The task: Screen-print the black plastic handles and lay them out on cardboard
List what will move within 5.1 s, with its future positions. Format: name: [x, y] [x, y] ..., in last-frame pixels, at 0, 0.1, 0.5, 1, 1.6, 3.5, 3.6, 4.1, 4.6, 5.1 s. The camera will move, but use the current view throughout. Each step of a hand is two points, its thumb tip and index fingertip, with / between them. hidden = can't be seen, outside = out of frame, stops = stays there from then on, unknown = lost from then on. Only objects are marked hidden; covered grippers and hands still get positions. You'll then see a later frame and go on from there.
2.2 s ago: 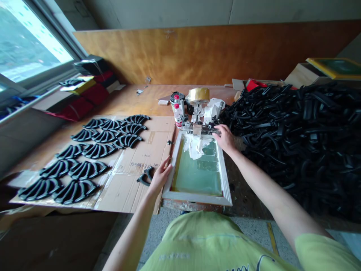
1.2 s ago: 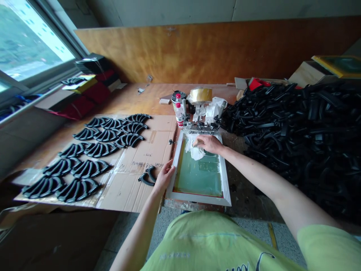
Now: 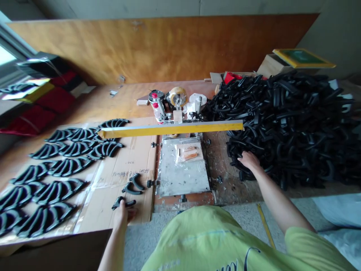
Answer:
hinged screen-printing frame: [174, 128] [174, 128] [174, 128] [181, 162] [183, 165] [177, 128] [177, 128] [177, 128] [182, 161] [183, 164]
small ink-covered squeegee: [178, 117] [178, 117] [178, 117] [178, 117] [176, 154] [177, 118] [177, 118] [177, 118] [177, 118] [176, 142]
black plastic handle: [240, 158] [241, 157] [184, 152] hidden hidden [120, 205] [120, 204] [117, 206] [114, 208] [114, 208]
black plastic handle: hidden hidden hidden hidden hidden [232, 148] [232, 148] [181, 151] hidden hidden
left hand: [126, 198]/[134, 203] [127, 197]/[133, 205] [138, 152]/[142, 154] [143, 158]/[153, 155] [160, 173]/[158, 166] [123, 203]/[130, 211] [123, 202]/[129, 212] [134, 142]/[142, 143] [140, 160]/[152, 158] [161, 173]/[158, 168]
right hand: [239, 157]/[242, 155] [240, 158]/[242, 156] [191, 153]/[185, 152] [204, 138]/[201, 138] [184, 152]/[184, 152] [232, 150]/[232, 148] [230, 149]/[230, 147] [180, 150]/[177, 146] [206, 140]/[203, 140] [182, 144]/[181, 144]

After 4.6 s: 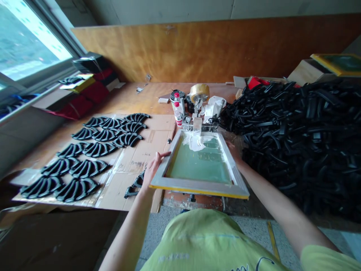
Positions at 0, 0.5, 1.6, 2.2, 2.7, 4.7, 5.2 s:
hinged screen-printing frame: [199, 160] [197, 164] [199, 141] [202, 129] [202, 129] [198, 159] [198, 165]
small ink-covered squeegee: [197, 124] [195, 141] [197, 121] [197, 121] [197, 121] [197, 121] [196, 135]
black plastic handle: hidden hidden [199, 155] [178, 172] [171, 175] [128, 198] [128, 198]
left hand: [160, 153]/[169, 153] [174, 169]/[172, 164] [157, 135]/[167, 133] [183, 171]/[186, 175] [178, 176]/[181, 179] [159, 147]/[169, 148] [174, 168]/[173, 163]
right hand: [222, 144]/[218, 143] [198, 144]/[196, 144] [224, 130]/[223, 130] [191, 174]/[189, 171] [242, 152]/[244, 149] unknown

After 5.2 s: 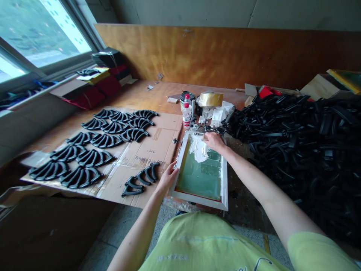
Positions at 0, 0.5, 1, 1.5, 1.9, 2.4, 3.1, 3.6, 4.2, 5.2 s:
hinged screen-printing frame: [201, 168] [202, 168] [201, 168] [208, 130] stops
small ink-covered squeegee: [205, 138] [203, 158] [202, 144] hidden hidden hidden hidden hidden hidden hidden
black plastic handle: [147, 175] [147, 175] [147, 175] [147, 175] [147, 175] [147, 175] [146, 168] [147, 167] [146, 169] [136, 148]
black plastic handle: [142, 180] [142, 180] [142, 180] [142, 180] [142, 180] [142, 180] [137, 175] [138, 174] [136, 174] [129, 147]
black plastic handle: [135, 185] [135, 185] [135, 185] [135, 185] [135, 185] [135, 185] [135, 185] [135, 185] [130, 181] [125, 147]
black plastic handle: [130, 192] [130, 192] [130, 192] [130, 192] [130, 192] [130, 192] [130, 192] [124, 189] [121, 187] [119, 146]
black plastic handle: hidden hidden hidden [206, 157] [200, 157] [126, 208] [123, 200] [120, 198] [116, 195] [113, 147]
left hand: [178, 168]/[177, 162] [178, 168]/[178, 163] [179, 168]/[178, 163] [170, 127]/[179, 127] [191, 169]/[194, 170] [127, 203]/[137, 204] [130, 196]/[136, 203] [134, 190]/[133, 189] [134, 188]/[133, 187] [129, 152]/[127, 151]
right hand: [204, 141]/[205, 139] [206, 158]/[204, 160] [202, 149]/[199, 142] [225, 145]/[224, 144] [205, 160]/[204, 159] [148, 188]/[148, 184] [144, 179]/[146, 175] [146, 179]/[148, 175] [140, 183]/[144, 179] [127, 158]/[132, 156]

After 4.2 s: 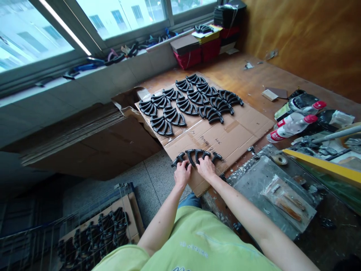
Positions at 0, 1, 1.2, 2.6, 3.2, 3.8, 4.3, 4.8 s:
hinged screen-printing frame: [330, 167] [330, 167] [330, 167] [330, 167] [348, 197] [267, 203] [264, 202] [267, 204]
small ink-covered squeegee: hidden hidden hidden [359, 173] [359, 173] [347, 191] [324, 209] [348, 244]
black plastic handle: [207, 156] [207, 129] [206, 127] [211, 132] stops
black plastic handle: [198, 155] [203, 125] [203, 123] [207, 130] stops
black plastic handle: [190, 156] [200, 122] [199, 120] [204, 129] stops
black plastic handle: [183, 157] [196, 120] [196, 116] [201, 126] stops
black plastic handle: [177, 160] [192, 118] [192, 115] [197, 124] stops
left hand: [190, 164]/[188, 162] [200, 129]/[198, 126] [197, 126]/[196, 121] unknown
right hand: [196, 165]/[200, 162] [197, 134]/[199, 134] [195, 133]/[198, 129] [304, 218]/[295, 206] [274, 201]/[279, 186] [319, 191]/[331, 178] [304, 199]/[298, 196] [301, 213]/[290, 208]

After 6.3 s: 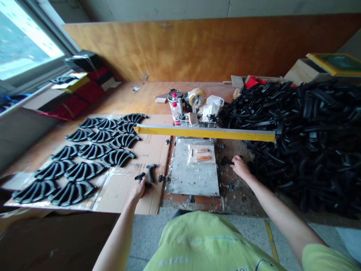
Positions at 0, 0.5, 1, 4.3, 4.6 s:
hinged screen-printing frame: [202, 132] [202, 132] [197, 165] [204, 129] [197, 158]
black plastic handle: [228, 161] [196, 152] hidden hidden [136, 183]
left hand: [145, 175]/[146, 186] [153, 142]/[157, 144] [162, 158]/[169, 156] [150, 135]/[160, 132] [156, 150]/[167, 148]
right hand: [232, 163]/[232, 162] [202, 154]/[197, 152] [222, 138]/[218, 136] [200, 156]/[195, 154] unknown

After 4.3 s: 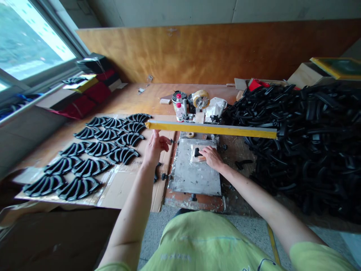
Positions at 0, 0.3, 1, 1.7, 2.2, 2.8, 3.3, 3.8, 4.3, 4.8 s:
hinged screen-printing frame: [208, 129] [201, 156] [199, 164] [199, 165] [208, 128] [208, 128] [208, 128] [201, 160] [199, 165] [199, 165]
small ink-covered squeegee: [200, 118] [200, 118] [196, 154] [198, 121] [198, 121] [198, 121] [198, 121] [198, 121] [193, 143] [193, 155]
black plastic handle: [199, 153] hidden hidden hidden [201, 151] [136, 187] [137, 184] stops
black plastic handle: [243, 163] [243, 163] [243, 163] [243, 163] [243, 163] [241, 166] [199, 153] hidden hidden hidden
left hand: [157, 133]/[166, 131] [162, 147]/[172, 146] [176, 168]/[175, 164] [169, 159]/[173, 157] [183, 147]/[189, 150] [137, 184]/[147, 190] [155, 151]/[156, 156] [164, 147]/[174, 150] [176, 168]/[175, 163] [176, 168]/[176, 164]

